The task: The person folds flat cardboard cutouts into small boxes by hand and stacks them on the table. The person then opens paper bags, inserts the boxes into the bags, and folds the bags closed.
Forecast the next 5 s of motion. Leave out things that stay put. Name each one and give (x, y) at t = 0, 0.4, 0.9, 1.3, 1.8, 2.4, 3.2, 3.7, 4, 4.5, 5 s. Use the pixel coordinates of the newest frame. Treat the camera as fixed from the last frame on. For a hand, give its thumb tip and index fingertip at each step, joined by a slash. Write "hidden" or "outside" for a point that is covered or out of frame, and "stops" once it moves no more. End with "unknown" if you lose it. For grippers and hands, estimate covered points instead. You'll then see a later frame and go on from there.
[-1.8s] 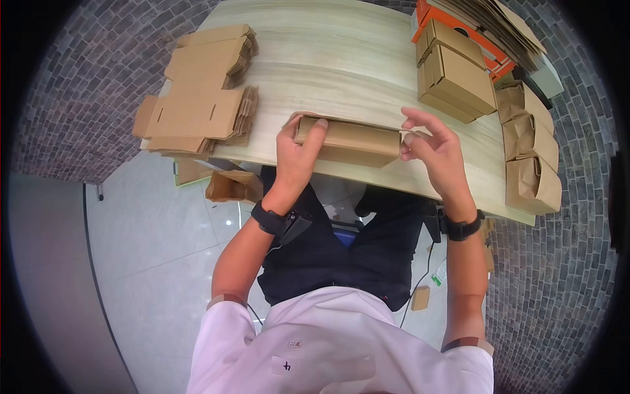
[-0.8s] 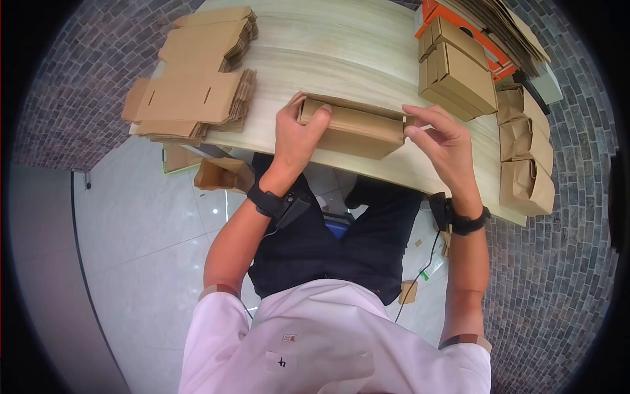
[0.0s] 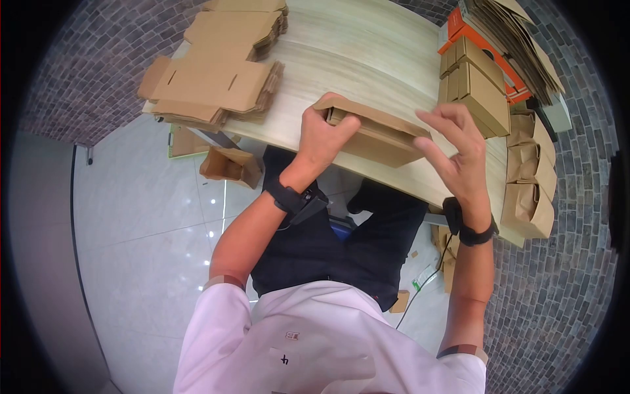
small brown cardboard box: (376, 133) (376, 146) (378, 147) (375, 144) (376, 146) (377, 145) (382, 134) (380, 148) (376, 140) (400, 154) (451, 149)
left hand: (354, 116)/(351, 111) (364, 117)/(357, 105) (363, 125)/(355, 110) (365, 129)/(358, 109) (363, 137)/(357, 120) (366, 133)/(357, 109) (352, 118)/(356, 108) (353, 136)/(356, 116) (357, 172)/(367, 134) (382, 179)/(405, 148) (418, 176)/(433, 148)
right hand: (416, 140)/(422, 114) (340, 106)/(319, 100) (349, 105)/(337, 107) (345, 111)/(331, 109) (346, 115)/(329, 112) (352, 107)/(337, 106) (381, 97)/(353, 63) (408, 167)/(406, 149) (410, 171)/(405, 139) (420, 183)/(426, 148) (465, 178)/(475, 152)

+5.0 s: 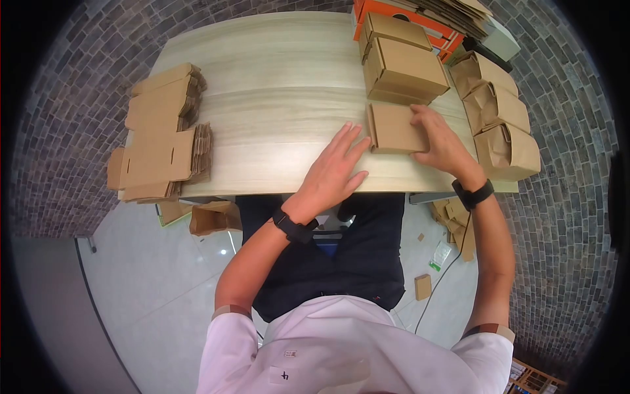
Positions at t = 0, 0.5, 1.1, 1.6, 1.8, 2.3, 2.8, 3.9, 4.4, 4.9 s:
brown cardboard box cutout: (159, 132) (159, 132) (159, 132) (159, 132) (155, 135) (155, 132) (154, 78) (309, 155) (302, 152) (302, 149)
left hand: (364, 172)/(367, 139) (386, 170)/(376, 123) (373, 173)/(355, 124) (335, 164)/(319, 128) (335, 162)/(317, 127) (338, 166)/(318, 130) (323, 172)/(313, 147) (263, 208)/(259, 185) (266, 197)/(242, 169) (266, 176)/(263, 140)
right hand: (419, 152)/(417, 123) (423, 147)/(435, 112) (405, 141)/(413, 103) (159, 202)/(147, 176) (155, 197)/(153, 175) (155, 189)/(159, 175) (145, 66)/(135, 62) (364, 193)/(365, 175) (355, 183)/(355, 156) (354, 176)/(351, 149)

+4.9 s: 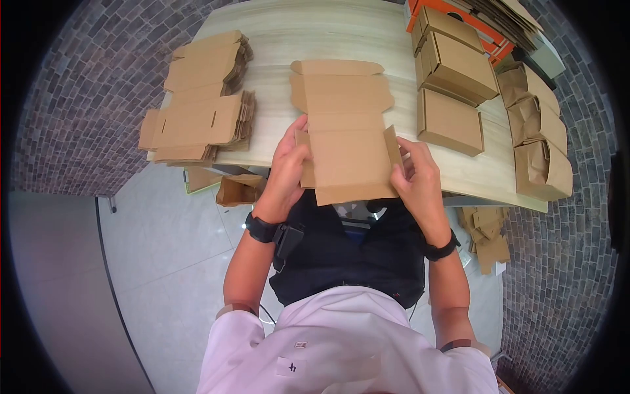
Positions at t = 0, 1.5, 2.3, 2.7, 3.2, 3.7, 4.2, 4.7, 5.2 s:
brown cardboard box cutout: (346, 132) (361, 151) (358, 152) (349, 141) (351, 117) (350, 119) (351, 120) (356, 123) (354, 129)
left hand: (311, 152)/(310, 115) (325, 161)/(304, 122) (350, 192)/(314, 130) (329, 145)/(307, 120) (309, 88)/(310, 99) (314, 95)/(313, 100) (318, 96)/(318, 99) (328, 104)/(313, 101) (324, 107)/(313, 93)
right hand: (399, 166)/(400, 138) (397, 159)/(396, 147) (397, 156)/(389, 123) (390, 140)/(377, 117) (387, 112)/(380, 99) (401, 120)/(393, 99) (396, 120)/(390, 100) (393, 123)/(389, 101) (287, 104)/(268, 102)

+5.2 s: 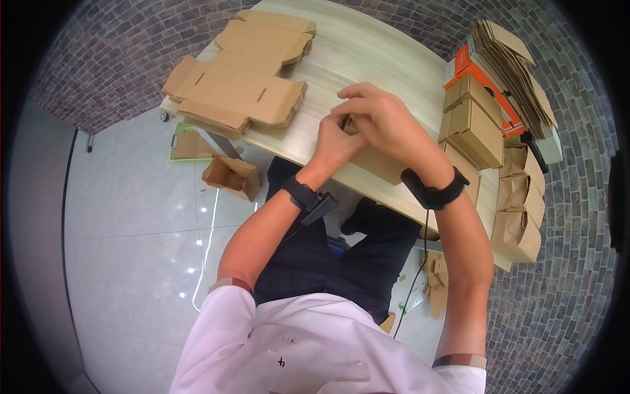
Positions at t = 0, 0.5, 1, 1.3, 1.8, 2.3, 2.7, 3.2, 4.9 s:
brown cardboard box cutout: (381, 156) (379, 157) (378, 161) (380, 156) (384, 162) (380, 190) (462, 184) (468, 178) (465, 172)
left hand: (375, 130)/(365, 112) (377, 131)/(367, 112) (375, 132)/(363, 116) (365, 122)/(364, 115) (361, 143)/(360, 131) (347, 208)/(371, 168) (425, 203)/(455, 149) (440, 190)/(444, 149) (397, 189)/(405, 152)
right hand: (355, 115)/(337, 105) (365, 111)/(355, 111) (357, 125)/(346, 118) (364, 114)/(341, 89) (411, 179)/(412, 165) (403, 219)/(410, 186) (473, 223)/(486, 181) (478, 214)/(488, 183) (293, 163)/(292, 125)

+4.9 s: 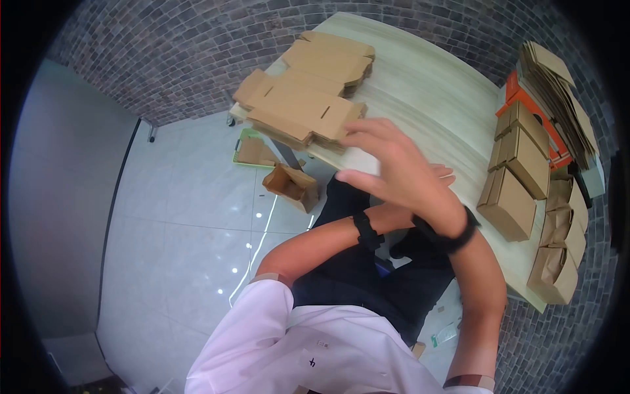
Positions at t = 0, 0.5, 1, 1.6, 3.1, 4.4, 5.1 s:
brown cardboard box cutout: (309, 89) (302, 88) (303, 85) (436, 168) (417, 181) (429, 168) (422, 190)
left hand: (443, 212)/(452, 176) (435, 194)/(433, 190) (436, 205)/(441, 180) (379, 197)/(374, 184) (375, 204)/(371, 169) (403, 175)/(415, 149) (403, 169)/(414, 149)
right hand: (347, 174)/(350, 141) (307, 143)/(305, 122) (311, 116)/(312, 111) (484, 222)/(487, 213) (453, 223)/(462, 215) (457, 220)/(466, 201) (457, 221)/(481, 195)

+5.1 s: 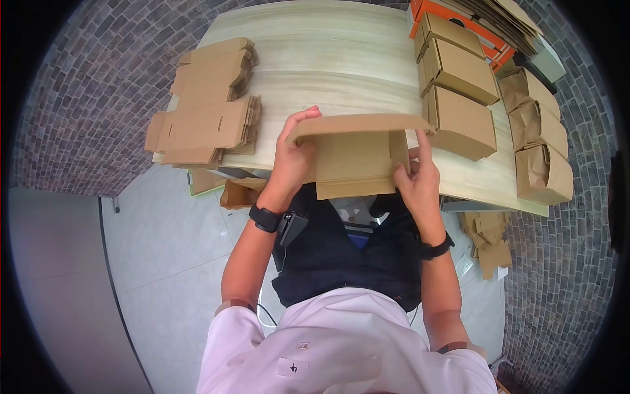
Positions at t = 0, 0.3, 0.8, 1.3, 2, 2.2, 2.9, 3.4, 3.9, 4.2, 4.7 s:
brown cardboard box cutout: (356, 148) (358, 156) (358, 160) (360, 168) (349, 152) (348, 140) (337, 137) stops
left hand: (317, 139)/(319, 113) (320, 140)/(322, 118) (329, 153)/(317, 124) (345, 170)/(320, 130) (288, 186)/(306, 109) (320, 171)/(305, 115) (308, 121)/(311, 121) (310, 116)/(313, 119) stops
right hand: (402, 165)/(418, 126) (401, 166)/(411, 127) (400, 165)/(400, 144) (390, 165)/(392, 130) (400, 158)/(384, 127) (395, 149)/(382, 127) (396, 129)/(382, 118) (387, 126)/(375, 113) (388, 125)/(376, 110) (389, 121)/(380, 109) (386, 120)/(381, 107)

